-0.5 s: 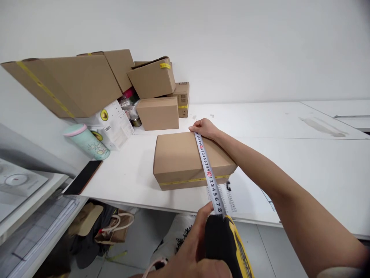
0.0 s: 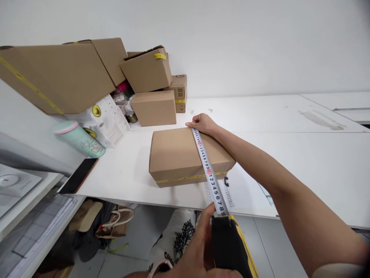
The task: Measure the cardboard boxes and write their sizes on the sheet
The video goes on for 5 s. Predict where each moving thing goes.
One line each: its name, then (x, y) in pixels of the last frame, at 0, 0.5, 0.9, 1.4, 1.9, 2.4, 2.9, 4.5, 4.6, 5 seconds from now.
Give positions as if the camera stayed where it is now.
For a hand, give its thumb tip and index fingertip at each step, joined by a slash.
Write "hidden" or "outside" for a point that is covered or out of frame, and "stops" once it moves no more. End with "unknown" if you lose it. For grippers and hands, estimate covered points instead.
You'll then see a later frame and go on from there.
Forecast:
yellow and black tape measure: (232, 247) (162, 212) (128, 195) (144, 209) (201, 228) (203, 232) (205, 233) (148, 146) (149, 146) (144, 129)
closed cardboard box with yellow tape stripe: (190, 156) (190, 156) (186, 153) (183, 142) (181, 144) (181, 144) (181, 144) (176, 136) stops
right hand: (186, 125)/(198, 126) (233, 129)/(232, 132) (225, 154)/(217, 144) (214, 123)/(216, 114) (196, 111)/(189, 112) (185, 117)/(185, 122) (184, 120)/(185, 122) (200, 124)/(204, 128) (200, 123)/(203, 129) (221, 136)/(220, 138)

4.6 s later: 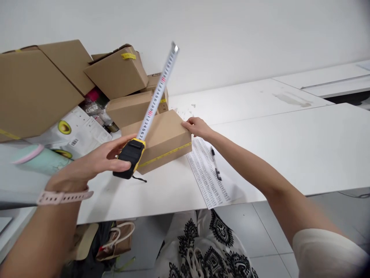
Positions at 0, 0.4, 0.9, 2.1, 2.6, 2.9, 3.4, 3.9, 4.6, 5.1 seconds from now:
yellow and black tape measure: (129, 158) (123, 140) (132, 134) stops
black and clear pen: (216, 164) (216, 164) (216, 164) (238, 149) (237, 152) stops
left hand: (128, 151)/(134, 134) (128, 135)/(133, 129) (141, 141)/(135, 120) (226, 209)/(225, 177) unknown
right hand: (182, 123)/(186, 128) (206, 132)/(205, 134) (208, 149)/(218, 153) (213, 153)/(217, 157) (214, 156)/(222, 158) stops

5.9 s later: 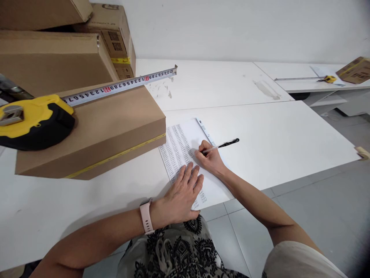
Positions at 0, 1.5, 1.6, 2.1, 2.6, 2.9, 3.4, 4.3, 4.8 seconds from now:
black and clear pen: (218, 147) (218, 146) (219, 145) (219, 146) (218, 146) (218, 146) (223, 144) (205, 184) (205, 184)
right hand: (196, 152)/(203, 155) (197, 153)/(203, 154) (197, 152)/(203, 154) (197, 152)/(203, 154) (196, 153)/(203, 154) (197, 153)/(203, 154) (197, 149)/(204, 152) (208, 140)/(201, 131) (189, 123)/(185, 114)

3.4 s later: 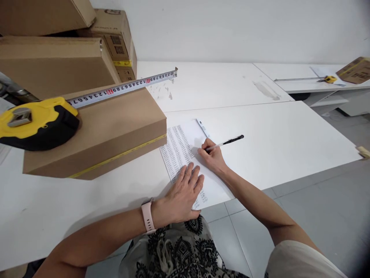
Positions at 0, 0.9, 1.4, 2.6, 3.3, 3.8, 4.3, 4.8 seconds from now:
yellow and black tape measure: (42, 124) (44, 123) (42, 121) outside outside (115, 270) (145, 206) (156, 205)
black and clear pen: (223, 144) (205, 183) stops
left hand: (202, 213)/(202, 176) (78, 149)/outside (41, 136)/outside outside outside outside/(112, 262) unknown
right hand: (198, 149)/(204, 152) (208, 140)/(201, 131) (190, 124)/(185, 115) (146, 107)/(139, 99) (145, 113)/(145, 88) (110, 63)/(95, 55) (104, 82)/(95, 83) (107, 92)/(107, 90)

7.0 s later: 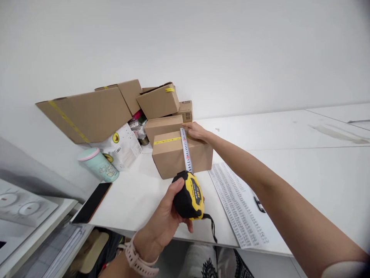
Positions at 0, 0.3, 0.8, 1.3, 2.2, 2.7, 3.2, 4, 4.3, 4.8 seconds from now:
yellow and black tape measure: (188, 195) (192, 192) (195, 193) (195, 207) (188, 191) (184, 190) stops
black and clear pen: (258, 204) (258, 204) (258, 204) (258, 204) (258, 191) (279, 193) (272, 186) (278, 192) stops
left hand: (184, 177)/(198, 187) (190, 173)/(203, 183) (193, 175)/(211, 187) (207, 212)/(203, 194) (190, 199)/(188, 180) (265, 243)/(254, 207) (277, 256)/(259, 210) stops
right hand: (185, 131)/(180, 128) (184, 133)/(179, 130) (181, 133)/(177, 133) (198, 119)/(191, 118) (247, 174)/(242, 176) (250, 180)/(251, 187) (246, 183)/(248, 184) (246, 188)/(255, 192) stops

